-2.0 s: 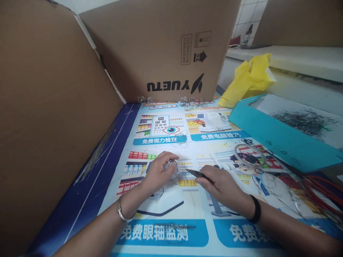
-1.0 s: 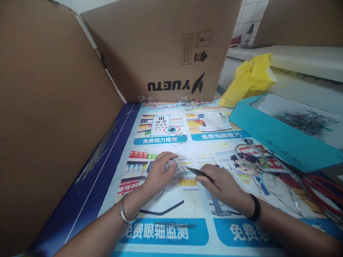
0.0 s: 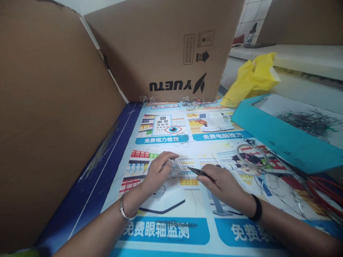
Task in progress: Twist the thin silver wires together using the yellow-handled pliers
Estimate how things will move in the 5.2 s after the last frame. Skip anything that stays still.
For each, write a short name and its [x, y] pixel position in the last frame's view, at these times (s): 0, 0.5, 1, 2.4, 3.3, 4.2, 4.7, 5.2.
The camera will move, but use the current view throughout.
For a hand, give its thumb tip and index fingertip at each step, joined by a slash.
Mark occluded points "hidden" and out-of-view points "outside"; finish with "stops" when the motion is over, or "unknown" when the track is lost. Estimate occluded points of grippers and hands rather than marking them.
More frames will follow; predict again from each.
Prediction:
yellow-handled pliers: [203, 174] [203, 174] [199, 188] [196, 182] stops
single thin silver wire: hidden hidden [184, 178] [185, 171] stops
left hand: [171, 162]/[180, 158] [165, 156]/[169, 153] [183, 173]/[191, 168] [177, 176]/[187, 170] [180, 177]/[188, 173] [180, 178]/[189, 175] stops
right hand: [198, 176]/[206, 181] [198, 176]/[208, 183] [196, 190]/[206, 199] [197, 183]/[202, 198] [196, 183]/[202, 199] stops

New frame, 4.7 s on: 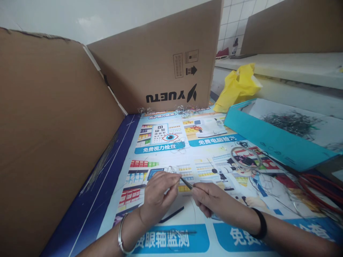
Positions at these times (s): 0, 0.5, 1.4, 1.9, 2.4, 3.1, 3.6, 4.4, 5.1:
left hand: [176, 184]/[183, 181] [175, 184]/[182, 181] [175, 183]/[180, 181] [175, 183]/[181, 181] [175, 185]/[180, 185] [176, 178]/[181, 181] [175, 176]/[174, 179] [174, 174]/[173, 176] [177, 177]/[176, 178]
right hand: [191, 188]/[199, 204] [190, 189]/[199, 203] [190, 189]/[200, 204] [190, 189]/[200, 203] [190, 194]/[202, 203] [194, 191]/[205, 198] [193, 186]/[206, 195] [190, 196]/[200, 209] [189, 189]/[198, 204]

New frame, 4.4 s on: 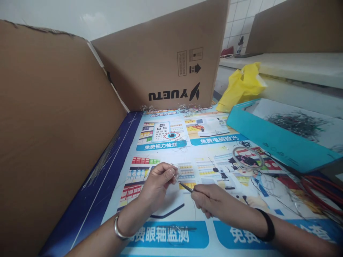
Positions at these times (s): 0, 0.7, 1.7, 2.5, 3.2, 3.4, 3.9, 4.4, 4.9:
left hand: [175, 171]/[175, 173] [179, 174]/[177, 175] [179, 178]/[179, 180] [176, 172]/[174, 174] [178, 174]/[177, 177] [179, 174]/[177, 177] [177, 172]/[174, 176] [177, 173]/[176, 179] [178, 173]/[178, 178]
right hand: [191, 193]/[200, 206] [190, 186]/[198, 202] [192, 186]/[202, 207] [190, 189]/[199, 206] [191, 186]/[198, 204] [191, 185]/[198, 204] [188, 190]/[198, 207] [190, 186]/[197, 205] [189, 186]/[198, 205]

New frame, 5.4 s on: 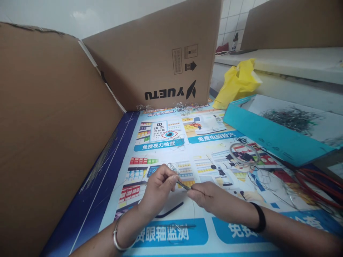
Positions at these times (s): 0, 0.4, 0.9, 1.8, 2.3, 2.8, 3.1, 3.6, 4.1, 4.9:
yellow-handled pliers: [190, 190] [192, 192] [196, 183] [195, 181] [196, 184] [197, 181] [199, 172] [198, 171] [198, 172] [192, 172]
tangled bundle of thin silver wires: [172, 167] [172, 167] [172, 167] [172, 167] [172, 167] [172, 167] [172, 167] [172, 174] [172, 177] [181, 183]
left hand: [177, 175]/[175, 181] [180, 179]/[176, 184] [174, 176]/[173, 181] [178, 177]/[175, 184] [182, 180]/[184, 193] [174, 178]/[177, 187] [161, 170]/[163, 161] [166, 167]/[167, 167] [165, 170]/[167, 171] [169, 178]/[174, 174]
right hand: [187, 191]/[201, 202] [189, 195]/[203, 205] [193, 188]/[203, 194] [191, 184]/[198, 188] [192, 188]/[202, 195] [192, 184]/[204, 191] [196, 175]/[206, 184] [195, 173]/[205, 183] [195, 174]/[204, 183] [188, 175]/[197, 182]

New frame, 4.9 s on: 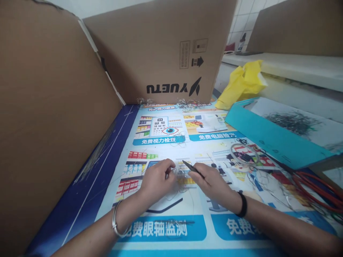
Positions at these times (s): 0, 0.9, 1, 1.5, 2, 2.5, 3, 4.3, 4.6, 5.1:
yellow-handled pliers: [194, 169] [190, 169] [190, 169] [191, 170] [193, 170] [193, 170] [192, 175] [191, 182] stops
tangled bundle of thin silver wires: [181, 179] [183, 182] [184, 184] [185, 186] [185, 187] [186, 188] [185, 192] [183, 201] stops
left hand: [169, 173]/[175, 170] [173, 174]/[175, 174] [175, 175]/[176, 175] [182, 178]/[180, 176] [182, 179]/[177, 176] [181, 179]/[176, 179] [179, 183]/[175, 180] [181, 191]/[177, 185] stops
right hand: [190, 172]/[198, 179] [186, 173]/[194, 179] [186, 172]/[195, 179] [188, 173]/[196, 179] [189, 172]/[197, 178] [189, 172]/[198, 179] [191, 179]/[196, 179] [193, 183]/[197, 182] [195, 182]/[199, 182] [192, 184]/[197, 183]

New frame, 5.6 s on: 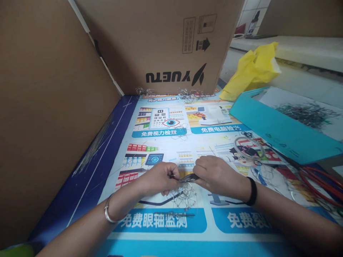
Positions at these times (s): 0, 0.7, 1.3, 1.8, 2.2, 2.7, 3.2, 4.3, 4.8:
yellow-handled pliers: [192, 177] [192, 178] [192, 177] [191, 180] [193, 173] [194, 169] stops
tangled bundle of thin silver wires: [183, 194] [183, 195] [183, 195] [184, 197] [184, 192] [186, 188] [185, 186] stops
left hand: [180, 187]/[177, 181] [180, 187]/[177, 181] [181, 187]/[177, 181] [178, 188]/[177, 183] [183, 183]/[179, 181] [180, 176]/[179, 181] [178, 176]/[178, 179] stops
right hand: [195, 178]/[198, 176] [195, 180]/[200, 177] [195, 179]/[198, 176] [199, 176]/[202, 179] [191, 178]/[197, 176] [192, 175]/[197, 174] [191, 174]/[196, 171] [199, 168]/[201, 172] [200, 167]/[202, 171]

